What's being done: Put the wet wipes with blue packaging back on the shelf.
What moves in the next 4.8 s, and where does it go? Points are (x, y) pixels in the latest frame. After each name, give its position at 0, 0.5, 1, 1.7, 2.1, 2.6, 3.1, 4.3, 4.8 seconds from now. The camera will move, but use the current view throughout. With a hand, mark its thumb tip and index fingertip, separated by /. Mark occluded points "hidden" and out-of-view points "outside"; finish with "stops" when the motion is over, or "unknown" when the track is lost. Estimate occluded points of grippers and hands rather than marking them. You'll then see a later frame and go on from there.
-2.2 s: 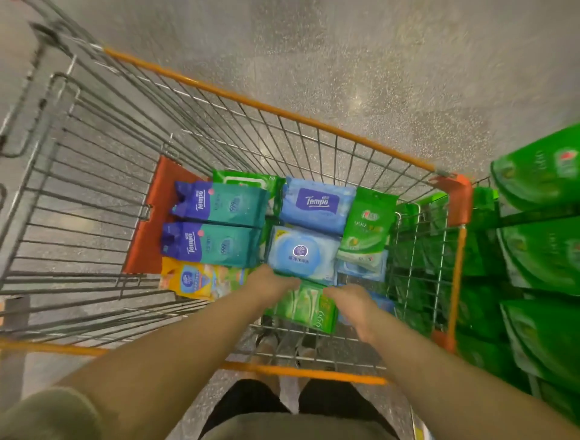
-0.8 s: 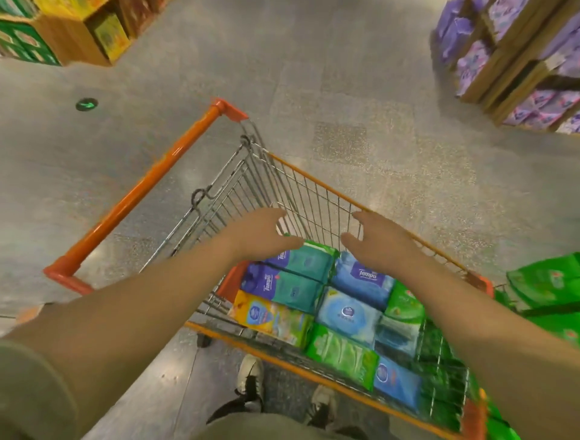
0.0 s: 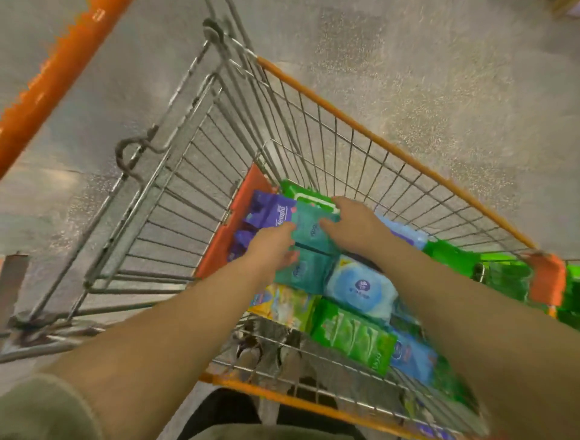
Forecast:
purple and teal Tempo wipes pack: (295, 220) (296, 220) (299, 227) (368, 214) (537, 228) hidden hidden hidden hidden
left hand: (297, 226)/(297, 236) (299, 216)/(311, 220) (307, 219)/(312, 229) (378, 209)/(353, 208) (562, 209)/(488, 192) unknown
right hand: (322, 221)/(329, 210) (302, 231)/(312, 219) (303, 244)/(310, 237) (370, 229)/(348, 218) (525, 226)/(467, 195) unknown

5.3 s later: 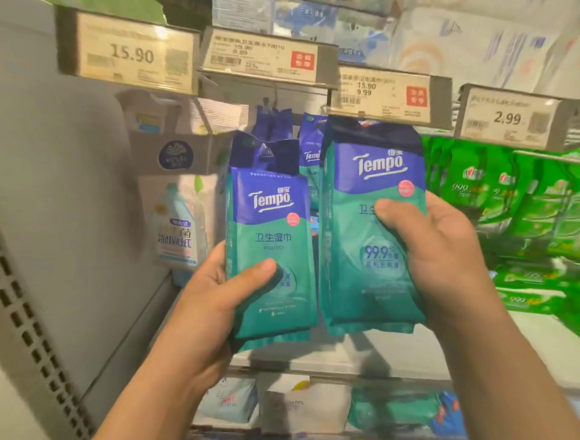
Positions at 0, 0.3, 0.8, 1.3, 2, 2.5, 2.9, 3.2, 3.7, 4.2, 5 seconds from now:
purple and teal Tempo wipes pack: (376, 227) (366, 216) (341, 186) (325, 169) (334, 168) (334, 168) (334, 168) (334, 168) (334, 168) hidden hidden
purple and teal Tempo wipes pack: (270, 243) (270, 246) (275, 243) (272, 243) (286, 253) (312, 245) (347, 226) (359, 212) (354, 224) (376, 212) (344, 206)
left hand: (276, 274)/(276, 240) (278, 271)/(273, 240) (284, 266)/(275, 240) (282, 266)/(273, 242) (291, 274)/(288, 254) (316, 268)/(310, 239) (346, 280)/(340, 228) (362, 249)/(358, 204) (356, 247)/(359, 218) (368, 248)/(375, 196) (331, 252)/(327, 233)
right hand: (378, 209)/(366, 199) (357, 227)/(355, 210) (333, 207)/(329, 212) (318, 176)/(321, 201) (325, 225)/(321, 229) (318, 266)/(313, 251) (366, 295)/(356, 252) (367, 261)/(363, 233) (360, 252)/(346, 237) (377, 264)/(379, 232) (348, 246)/(341, 250)

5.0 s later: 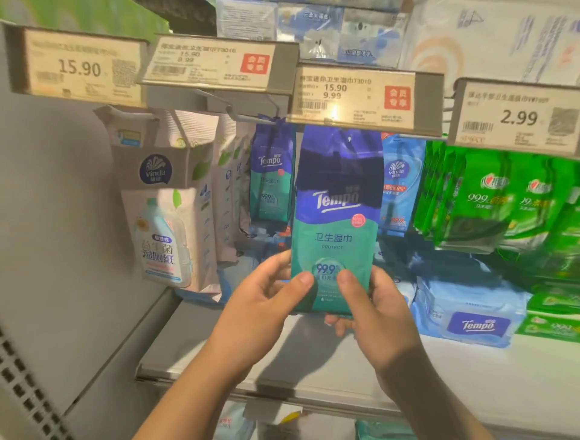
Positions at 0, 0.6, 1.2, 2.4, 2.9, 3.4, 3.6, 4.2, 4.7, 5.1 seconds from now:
purple and teal Tempo wipes pack: (335, 220) (328, 198) (324, 191) (319, 186) stops
left hand: (316, 273)/(316, 251) (308, 232)/(315, 231) (309, 225)/(315, 226) outside/(259, 350) outside unknown
right hand: (337, 266)/(335, 269) (334, 231)/(323, 244) (330, 225)/(319, 229) (340, 437)/(368, 398) outside outside unknown

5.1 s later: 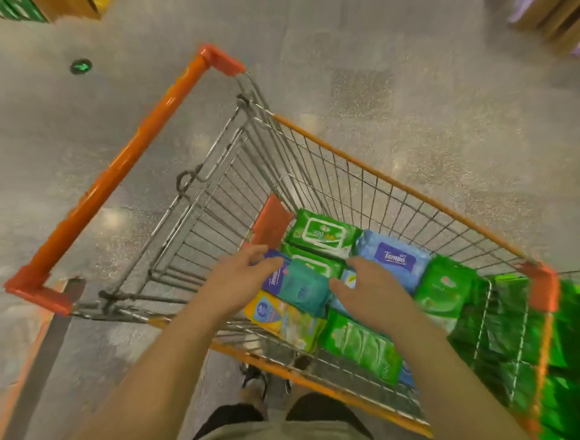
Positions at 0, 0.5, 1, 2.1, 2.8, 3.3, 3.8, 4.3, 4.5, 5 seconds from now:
purple and teal Tempo wipes pack: (295, 283) (286, 274) (287, 277) (361, 255) hidden hidden hidden hidden hidden hidden
left hand: (286, 256)/(274, 248) (293, 282)/(299, 286) (290, 285)/(294, 286) (352, 231)/(380, 248) unknown
right hand: (328, 276)/(345, 261) (291, 279)/(307, 274) (286, 286)/(303, 281) (359, 263)/(345, 253) unknown

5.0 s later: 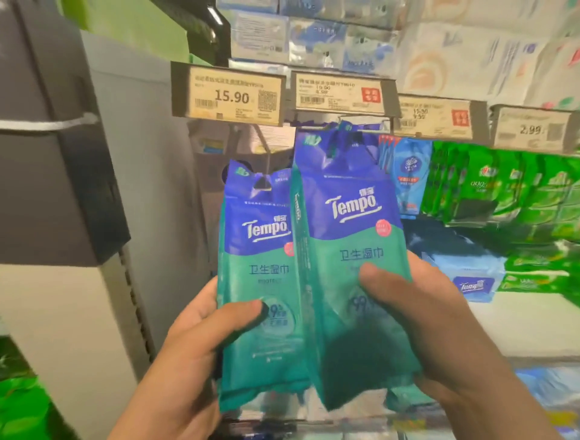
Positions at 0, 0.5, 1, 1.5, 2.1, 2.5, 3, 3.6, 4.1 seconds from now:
purple and teal Tempo wipes pack: (355, 263) (374, 215) (345, 213) (315, 184) (310, 182) (329, 126) stops
purple and teal Tempo wipes pack: (261, 286) (269, 263) (263, 256) (259, 255) (266, 245) (288, 237) (329, 239) (341, 215) (320, 214)
left hand: (266, 329)/(283, 270) (278, 294)/(275, 248) (278, 291)/(271, 247) (267, 283)/(264, 247) (277, 283)/(269, 241) (291, 263)/(287, 234) (335, 259)/(330, 229) (335, 243)/(334, 208) (313, 242)/(313, 226)
right hand: (362, 275)/(337, 246) (354, 221)/(338, 213) (326, 223)/(327, 217) (308, 187)/(310, 193) (312, 205)/(316, 220) (326, 234)/(320, 247) (338, 281)/(320, 256) (359, 264)/(340, 232) (326, 253)/(324, 240)

